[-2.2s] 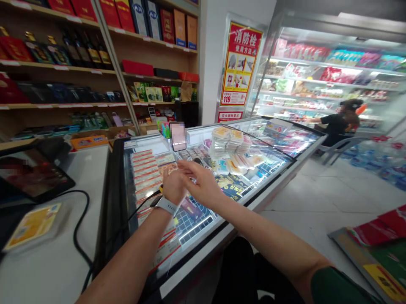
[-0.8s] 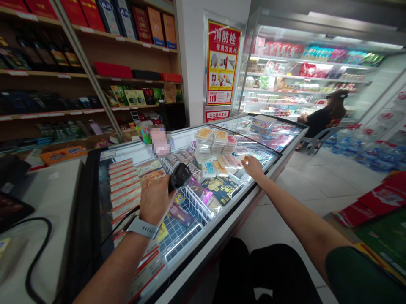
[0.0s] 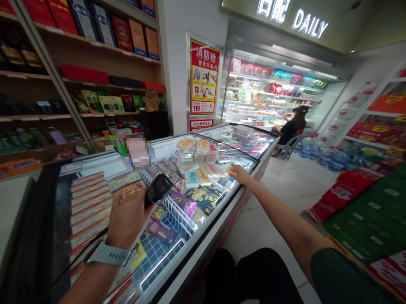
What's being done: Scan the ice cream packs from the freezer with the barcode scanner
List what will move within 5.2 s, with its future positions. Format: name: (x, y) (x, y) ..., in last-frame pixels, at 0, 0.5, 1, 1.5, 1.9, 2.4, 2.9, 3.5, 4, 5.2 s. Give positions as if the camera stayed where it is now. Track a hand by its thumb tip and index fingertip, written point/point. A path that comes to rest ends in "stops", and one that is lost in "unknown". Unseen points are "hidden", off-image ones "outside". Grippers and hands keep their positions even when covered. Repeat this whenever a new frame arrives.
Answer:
clear ice cream pack with yellow label: (225, 170) (233, 171) (235, 173) (234, 174) (233, 171) (221, 169) (194, 171) (174, 174) (178, 177) (166, 170)
right hand: (230, 174)/(231, 166) (233, 176)/(238, 173) (239, 174)/(240, 169) (241, 175)/(240, 172) (241, 172)/(242, 171) (229, 173)/(230, 172) (204, 175)/(206, 174) (184, 180)/(187, 178) (188, 182)/(190, 180) (179, 172)/(179, 170)

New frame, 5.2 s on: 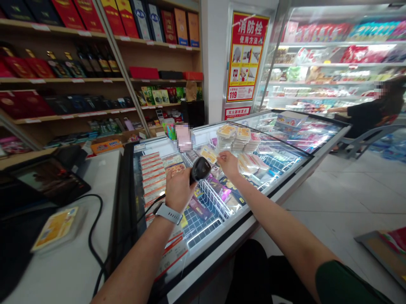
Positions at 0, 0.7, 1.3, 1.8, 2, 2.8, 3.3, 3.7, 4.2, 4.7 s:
clear ice cream pack with yellow label: (209, 155) (213, 141) (212, 145) stops
left hand: (197, 179)/(194, 173) (190, 175)/(188, 169) (191, 177)/(189, 168) (191, 176)/(190, 168) (191, 177)/(189, 170) (193, 179)/(190, 176) stops
right hand: (218, 158)/(219, 156) (220, 147)/(221, 147) (219, 150)/(220, 150) stops

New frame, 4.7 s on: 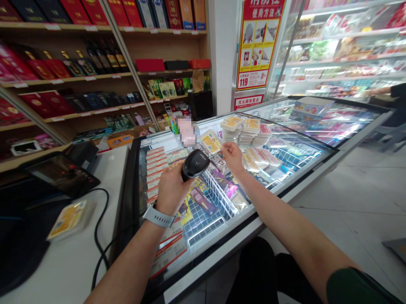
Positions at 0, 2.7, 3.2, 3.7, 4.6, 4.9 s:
clear ice cream pack with yellow label: (211, 142) (143, 182) stops

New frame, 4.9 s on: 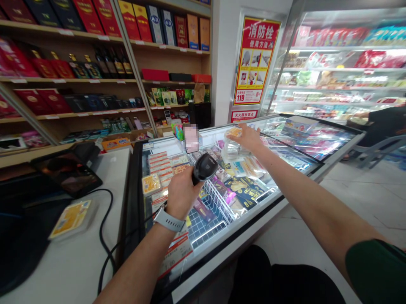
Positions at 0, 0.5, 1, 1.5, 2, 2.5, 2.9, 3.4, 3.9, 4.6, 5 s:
clear ice cream pack with yellow label: (235, 133) (227, 142) (221, 163) (222, 166) (221, 180) (222, 181) (224, 176) (227, 176) (228, 176) (226, 170) (227, 168)
right hand: (228, 135)/(239, 125) (222, 152)/(230, 131) (217, 172)/(221, 154) (222, 173)/(222, 155) (225, 167)/(223, 163) (217, 189)/(220, 173) (221, 181)/(223, 169) (230, 169)/(224, 164) (232, 169)/(229, 167) (233, 171)/(229, 163) (235, 171)/(234, 166)

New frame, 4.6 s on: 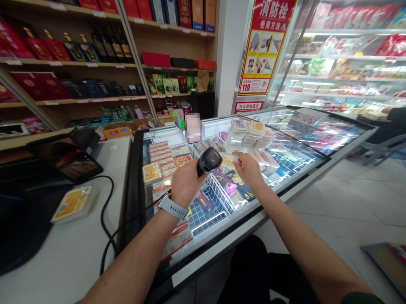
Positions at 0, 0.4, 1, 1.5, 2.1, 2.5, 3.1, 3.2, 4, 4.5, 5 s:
clear ice cream pack with yellow label: (228, 161) (229, 159) (230, 153) (226, 145) (228, 143) (226, 139) stops
right hand: (236, 162)/(233, 154) (238, 162)/(237, 157) (240, 158)/(242, 153) (236, 150)/(237, 146) (239, 149)/(239, 146) (237, 144)/(237, 140) (237, 146)/(237, 143) stops

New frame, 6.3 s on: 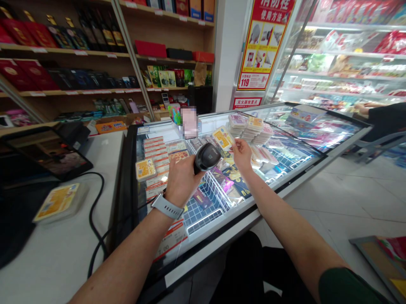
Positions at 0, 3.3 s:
clear ice cream pack with yellow label: (223, 139) (141, 166)

